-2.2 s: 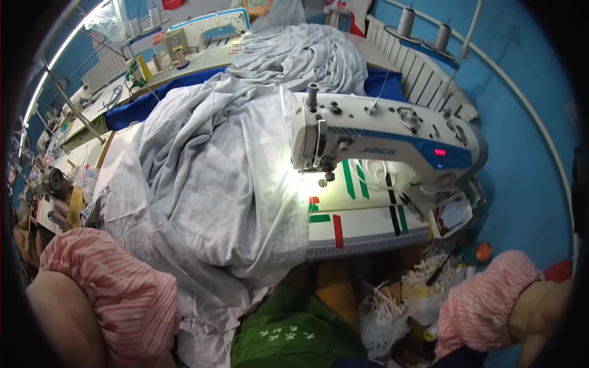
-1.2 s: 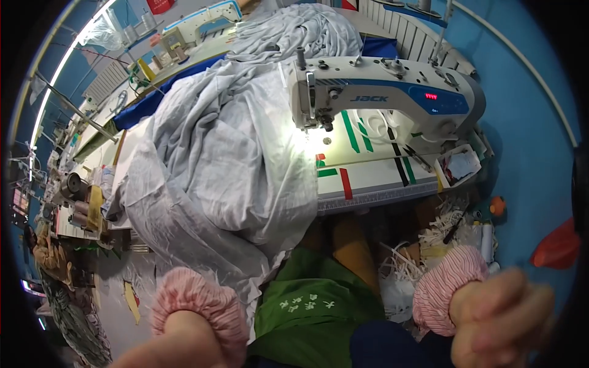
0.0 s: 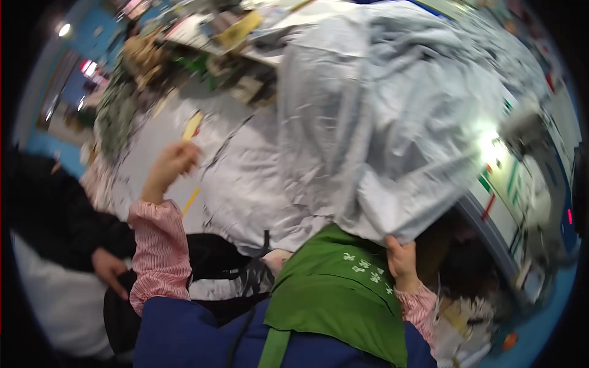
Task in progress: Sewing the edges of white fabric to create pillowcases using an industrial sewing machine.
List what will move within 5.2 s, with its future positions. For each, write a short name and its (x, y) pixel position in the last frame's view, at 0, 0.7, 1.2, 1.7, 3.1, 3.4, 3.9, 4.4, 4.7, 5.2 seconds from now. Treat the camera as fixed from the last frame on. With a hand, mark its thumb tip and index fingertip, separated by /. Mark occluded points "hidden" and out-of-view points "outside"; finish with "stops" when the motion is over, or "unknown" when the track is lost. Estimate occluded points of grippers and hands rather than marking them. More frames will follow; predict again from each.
white fabric sheet: (396, 133) (386, 131) (438, 142) (431, 118) (428, 119) (422, 106) (425, 98) (437, 118) (445, 129) (407, 127)
left hand: (198, 148)/(202, 148) (276, 302)/(283, 285) (488, 77)/(465, 23) (404, 245)/(430, 250) (438, 204)/(463, 193) (451, 186)/(466, 175) (468, 154)/(477, 145) (480, 128)/(488, 122) (498, 135)/(505, 129) (384, 246)/(393, 230)
right hand: (386, 237)/(391, 219) (393, 236)/(395, 218) (400, 243)/(396, 232) (391, 255)/(387, 244) (416, 268)/(418, 259) (414, 262)/(417, 254) (439, 235)/(443, 223) (465, 204)/(467, 190) (476, 188)/(477, 176) (434, 326)/(445, 302)

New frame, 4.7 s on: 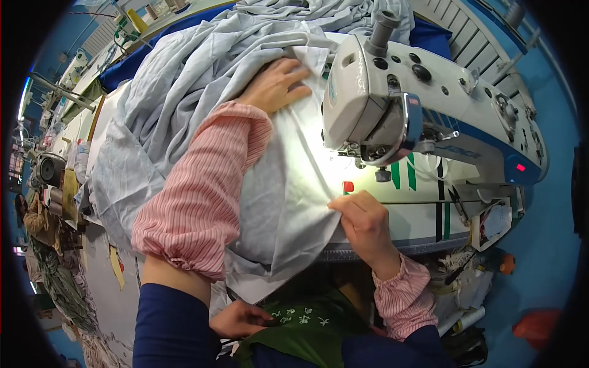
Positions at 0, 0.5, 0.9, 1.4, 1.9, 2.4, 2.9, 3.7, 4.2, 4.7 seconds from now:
white fabric sheet: (271, 161) (226, 206) (226, 206) (226, 206) (226, 206) (226, 206) (226, 206) (226, 206) (221, 178) (219, 210)
left hand: (334, 127)/(341, 107) (272, 352)/(267, 341) (189, 350)/(186, 326) (269, 341)/(276, 323) (311, 352)/(307, 337) (310, 350)/(302, 341) (264, 337)/(259, 332) (315, 303)/(321, 297) (301, 300)/(314, 291) (302, 326)/(302, 322)
right hand: (344, 212)/(334, 205) (389, 353)/(387, 328) (424, 366)/(421, 343) (379, 354)/(379, 317) (361, 362)/(349, 339) (361, 359)/(355, 338) (377, 348)/(374, 330) (348, 287)/(346, 275) (282, 290)/(284, 289) (334, 290)/(333, 281)

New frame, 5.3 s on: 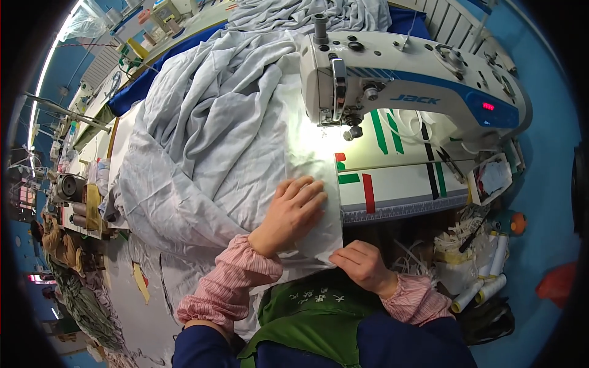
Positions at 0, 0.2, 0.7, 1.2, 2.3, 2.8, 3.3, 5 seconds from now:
white fabric sheet: (235, 161) (235, 160) (230, 153) (229, 136) (226, 188) (226, 214) (223, 270) (270, 148)
left hand: (318, 213)/(324, 196) (318, 212)/(323, 195) (316, 185)/(322, 165) (310, 133)/(310, 116) (278, 261)/(271, 250) (278, 300)/(276, 297) (309, 357)/(306, 353) (302, 117)/(307, 95)
right hand: (342, 264)/(335, 258) (341, 264)/(334, 256) (341, 237)/(334, 231) (339, 190)/(331, 185) (340, 279)/(333, 275) (325, 292)/(320, 289) (334, 316)/(323, 315) (346, 221)/(333, 214)

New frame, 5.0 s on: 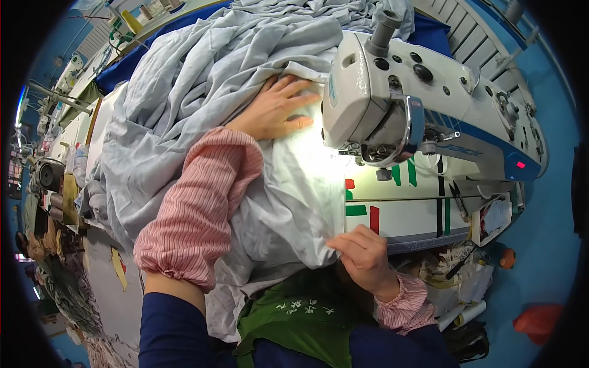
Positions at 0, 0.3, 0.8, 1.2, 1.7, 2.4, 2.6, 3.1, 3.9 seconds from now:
white fabric sheet: (267, 161) (272, 152) (275, 157) (220, 199) (215, 182) (212, 296) (224, 283) (253, 189) (252, 168)
left hand: (308, 125)/(317, 100) (309, 99)/(315, 77) (296, 64)/(296, 51) (304, 267)/(306, 266) (282, 262)/(279, 251) (288, 367)/(276, 367) (299, 362)/(294, 364) (254, 195)/(244, 158) (256, 112)/(243, 89)
right hand: (344, 252)/(332, 246) (344, 212)/(333, 206) (343, 193)/(332, 186) (352, 304)/(349, 299) (325, 324)/(319, 320) (306, 350)/(298, 352) (334, 347)/(326, 347) (339, 304)/(335, 304) (345, 247)/(338, 242)

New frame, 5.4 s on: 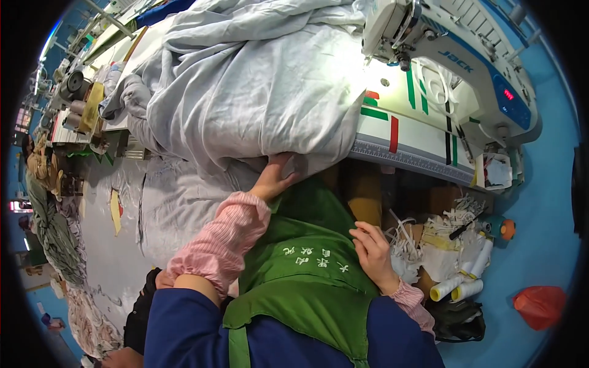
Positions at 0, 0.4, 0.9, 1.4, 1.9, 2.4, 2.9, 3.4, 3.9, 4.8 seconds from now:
white fabric sheet: (258, 97) (261, 100) (285, 104) (294, 84) (292, 78) (298, 75) (295, 83) (288, 80) (285, 67) (281, 43)
left hand: (298, 172)/(293, 152) (295, 218)/(292, 212) (327, 234)/(326, 227) (300, 95)/(294, 64) (308, 59)/(287, 47) (317, 34)/(298, 26) (296, 33)/(289, 28) (330, 180)/(342, 161) (280, 159)/(291, 122) (295, 61)/(294, 42)
right hand: (357, 240)/(354, 232) (349, 249)/(348, 242) (358, 243)/(350, 237) (351, 207)/(344, 197) (366, 162)/(355, 150) (373, 120)/(361, 110) (362, 181)/(357, 174) (369, 183)/(368, 174) (363, 182)/(361, 174) (367, 105)/(366, 100)

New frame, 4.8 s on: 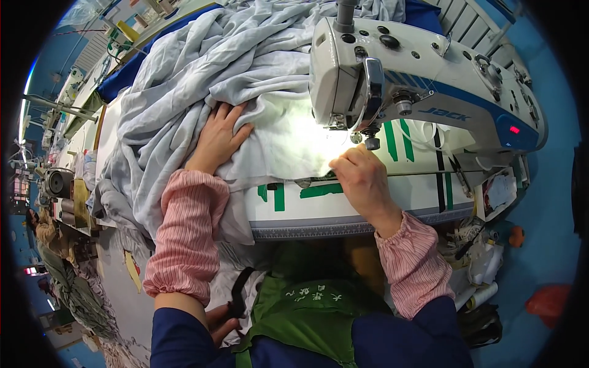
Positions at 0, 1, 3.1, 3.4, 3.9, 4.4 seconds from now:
white fabric sheet: (225, 120) (240, 212) stops
left hand: (250, 128)/(244, 103) (288, 315)/(285, 299) (254, 313)/(255, 324) (255, 291)/(253, 304) (322, 291)/(321, 294) (333, 309)/(330, 303)
right hand: (337, 168)/(334, 165) (361, 309)/(360, 295) (413, 331)/(403, 326) (460, 257)/(444, 270) (339, 268)/(322, 275) (330, 301)/(331, 294)

